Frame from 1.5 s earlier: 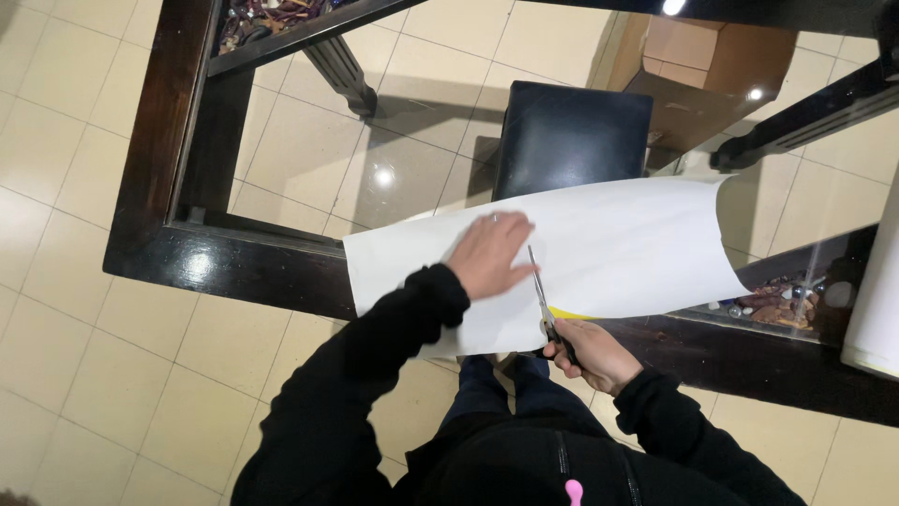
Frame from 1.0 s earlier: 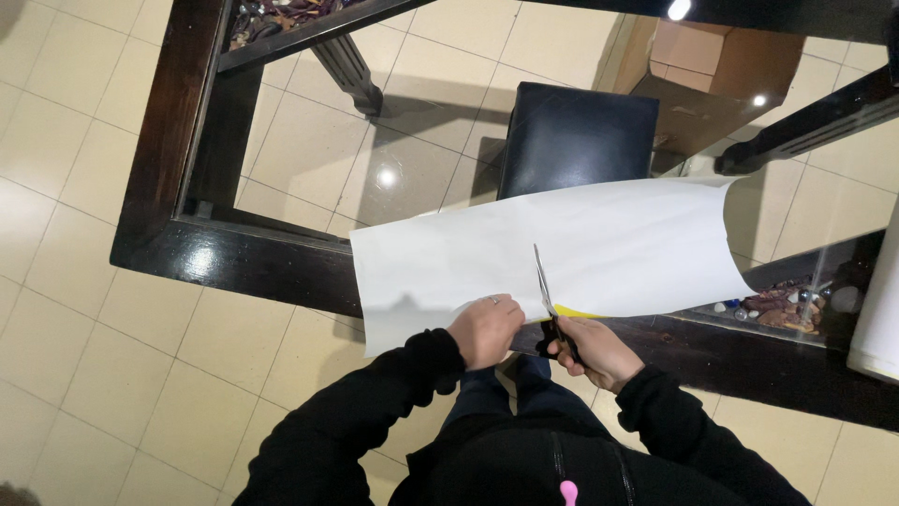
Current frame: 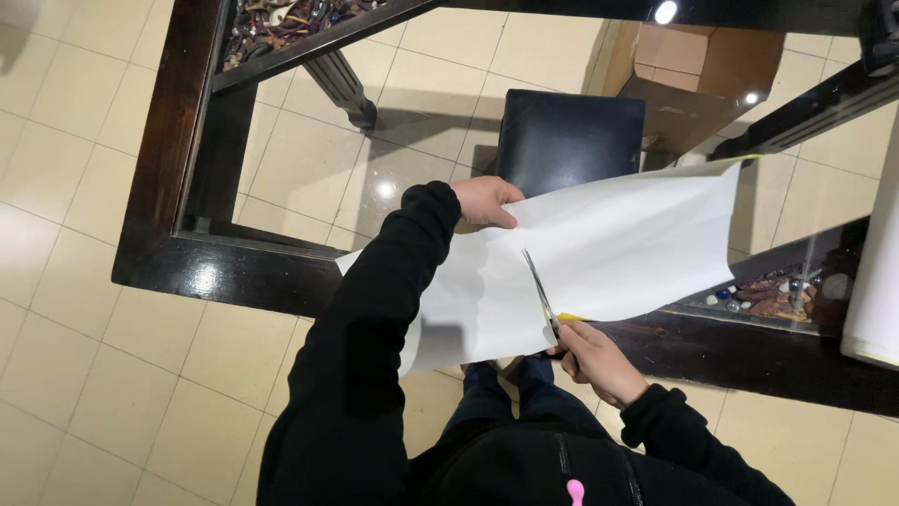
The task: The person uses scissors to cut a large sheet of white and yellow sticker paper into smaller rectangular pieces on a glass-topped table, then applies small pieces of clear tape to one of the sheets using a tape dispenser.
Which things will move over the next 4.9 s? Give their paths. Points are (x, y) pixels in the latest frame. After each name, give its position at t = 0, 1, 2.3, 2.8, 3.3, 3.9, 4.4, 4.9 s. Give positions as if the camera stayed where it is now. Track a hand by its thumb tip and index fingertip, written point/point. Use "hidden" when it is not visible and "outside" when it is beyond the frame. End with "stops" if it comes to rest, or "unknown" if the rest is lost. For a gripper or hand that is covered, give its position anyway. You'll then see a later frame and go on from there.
left hand: (515, 226)/(524, 221) (513, 221)/(526, 217) (511, 230)/(524, 223) (516, 241)/(528, 233) (517, 241)/(529, 233) (517, 245)/(527, 236) (517, 247)/(529, 236) (511, 226)/(545, 202)
right hand: (565, 325)/(551, 326) (557, 320)/(542, 329) (554, 318)/(541, 322) (556, 319)/(548, 318) (558, 324)/(547, 322) (553, 311)/(544, 313) stops

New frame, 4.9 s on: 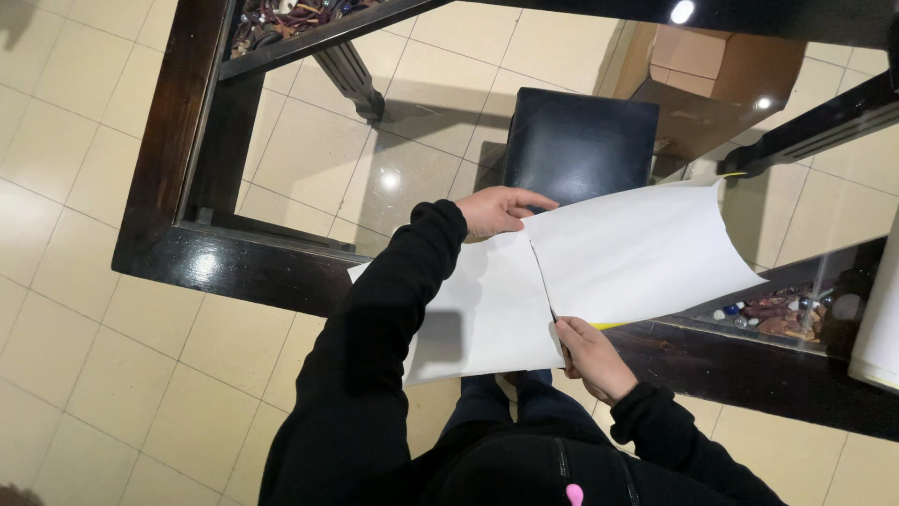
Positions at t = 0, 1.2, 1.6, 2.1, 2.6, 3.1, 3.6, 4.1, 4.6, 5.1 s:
black-handled scissors: (552, 312) (556, 311) (555, 309) (555, 307) (554, 308) (560, 313) (673, 345) (789, 361) (813, 342) (821, 344)
shorter white and yellow sticker paper piece: (461, 304) (463, 313) (463, 312) (464, 314) (463, 315) (463, 311) (488, 271) (534, 241) (595, 195) (622, 177)
longer white and yellow sticker paper piece: (635, 254) (641, 263) (644, 271) (646, 277) (644, 276) (634, 263) (638, 171) (672, 109) stops
left hand: (520, 232)/(556, 210) (525, 241)/(558, 229) (527, 242)/(559, 230) (527, 245)/(559, 233) (527, 249)/(558, 234) (516, 237)/(546, 221) (514, 182)/(541, 146) (520, 136)/(527, 100) (527, 126)/(513, 102) (551, 106)/(537, 80)
right hand: (562, 322)/(552, 321) (561, 321)/(550, 320) (558, 314)/(548, 313) (558, 315)/(551, 311) (558, 316)/(550, 315) (569, 330)/(559, 327) (673, 369)/(674, 357) (780, 380)/(806, 373) (800, 375)/(844, 358) (775, 304)/(792, 290)

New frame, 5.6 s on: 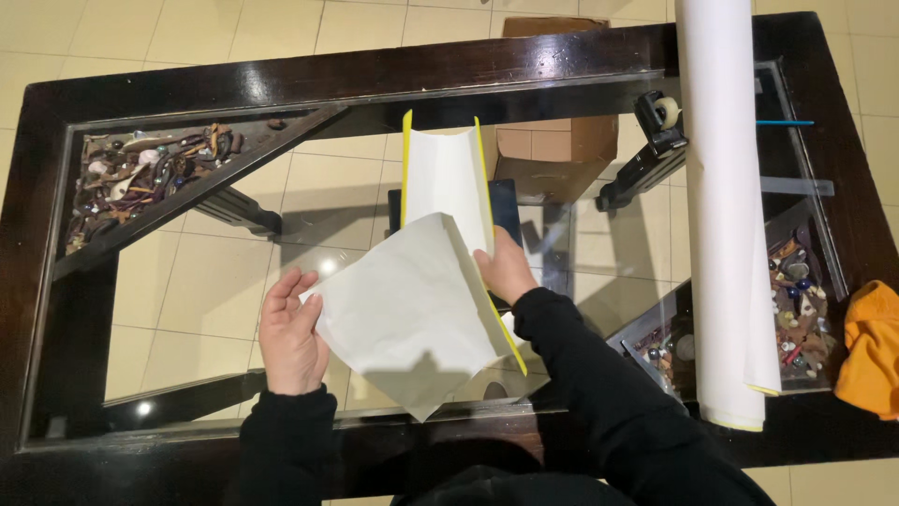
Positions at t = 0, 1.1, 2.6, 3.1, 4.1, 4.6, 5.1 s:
shorter white and yellow sticker paper piece: (413, 312) (521, 314) (484, 338) (467, 350) (466, 338) (471, 338) (473, 343)
longer white and yellow sticker paper piece: (447, 190) (398, 175) stops
black tape dispenser: (662, 124) (644, 142) (628, 167) stops
left hand: (319, 299)/(292, 274) (463, 232)/(466, 219) (412, 390)/(432, 381) (406, 414)/(416, 398) (411, 388)/(407, 386) (416, 368)/(406, 375) (418, 379)/(399, 361)
right hand: (474, 252)/(490, 229) (623, 160)/(656, 128) (549, 395)/(534, 382) (538, 412)/(520, 397) (534, 389)/(533, 381) (532, 372)/(541, 369) (527, 380)/(542, 376)

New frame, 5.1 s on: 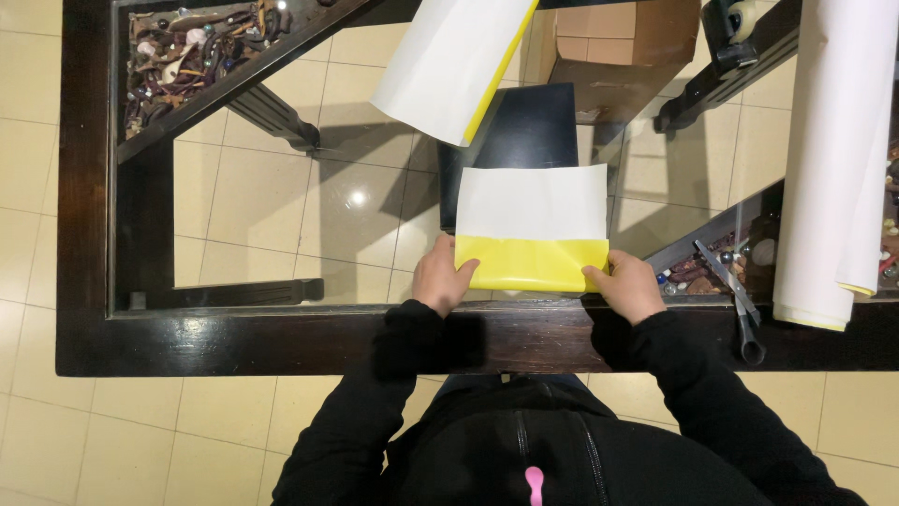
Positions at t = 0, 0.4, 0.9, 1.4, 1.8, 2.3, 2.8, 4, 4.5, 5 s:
shorter white and yellow sticker paper piece: (532, 232) (533, 230) (532, 229) (532, 231) (533, 232) (530, 228) (517, 249) (460, 222) (458, 218) (473, 213)
left hand: (478, 262)/(457, 247) (492, 267)/(468, 232) (544, 309)/(549, 268) (543, 309)/(551, 272) (545, 313)/(553, 272) (544, 326)/(539, 320) (413, 288)/(430, 260) (425, 278)/(428, 273) (417, 270)/(417, 268) (427, 275)/(429, 274)
right hand: (585, 273)/(600, 272) (585, 271)/(600, 270) (587, 274)/(600, 275) (587, 276)/(599, 275) (583, 274)/(596, 276) (547, 339)/(546, 321) (582, 342)/(564, 297) (542, 274)/(531, 270) (523, 268)/(525, 266) (545, 267)/(538, 262)

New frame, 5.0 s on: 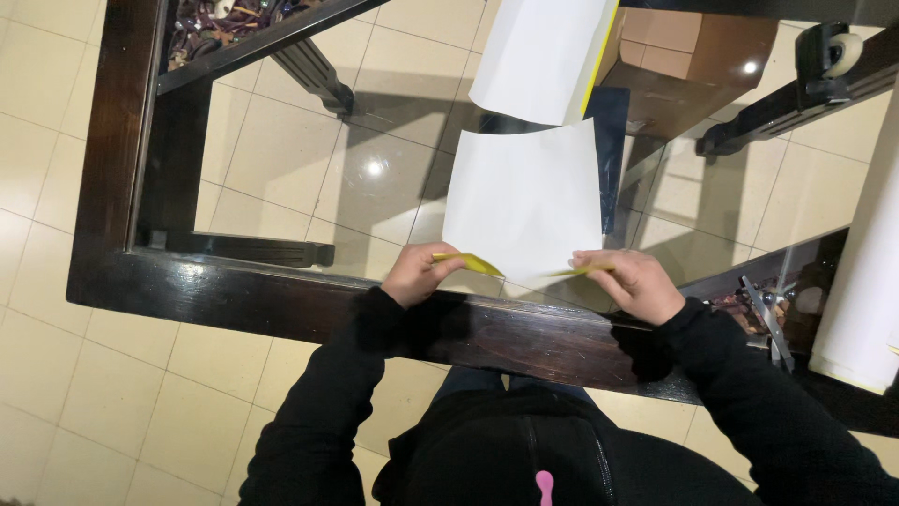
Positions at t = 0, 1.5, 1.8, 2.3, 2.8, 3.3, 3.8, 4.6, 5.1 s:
left hand: (466, 262)/(468, 261) (460, 246)/(448, 249) (465, 245)/(447, 239) (515, 265)/(498, 222) (535, 278)/(517, 226) (531, 274)/(511, 226) (531, 276)/(511, 224) (534, 270)/(527, 233) (533, 276)/(525, 237)
right hand: (589, 274)/(582, 268) (591, 248)/(594, 259) (586, 251)/(593, 261) (590, 253)/(598, 262) (597, 253)/(599, 260) (593, 249)/(605, 255) (556, 284)/(549, 255) stops

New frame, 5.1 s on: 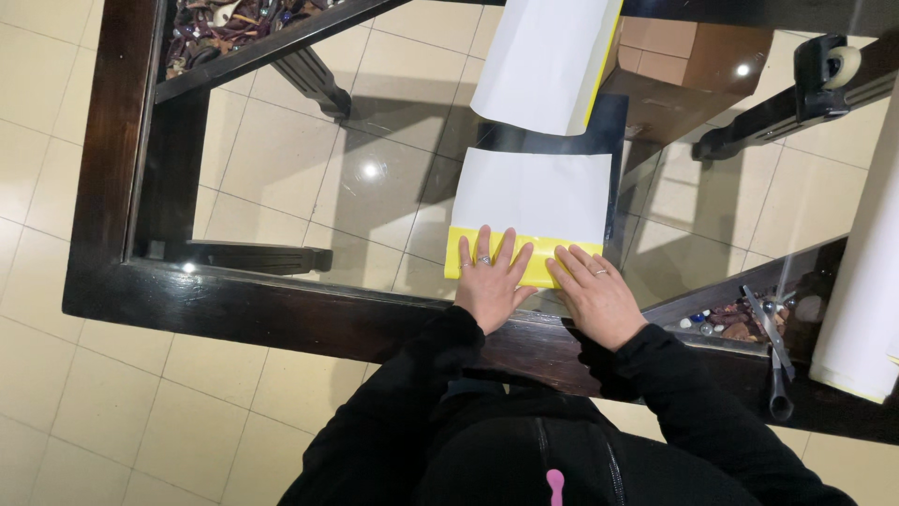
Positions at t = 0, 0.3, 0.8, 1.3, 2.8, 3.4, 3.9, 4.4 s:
shorter white and yellow sticker paper piece: (530, 221) (529, 220) (530, 219) (525, 220) (524, 239) stops
right hand: (557, 293)/(547, 262) (556, 295)/(545, 262) (544, 240)/(548, 221) (537, 179)/(544, 145) (538, 246)/(530, 233) (538, 246)/(531, 234) (590, 255)/(586, 246) (603, 233)/(596, 230)

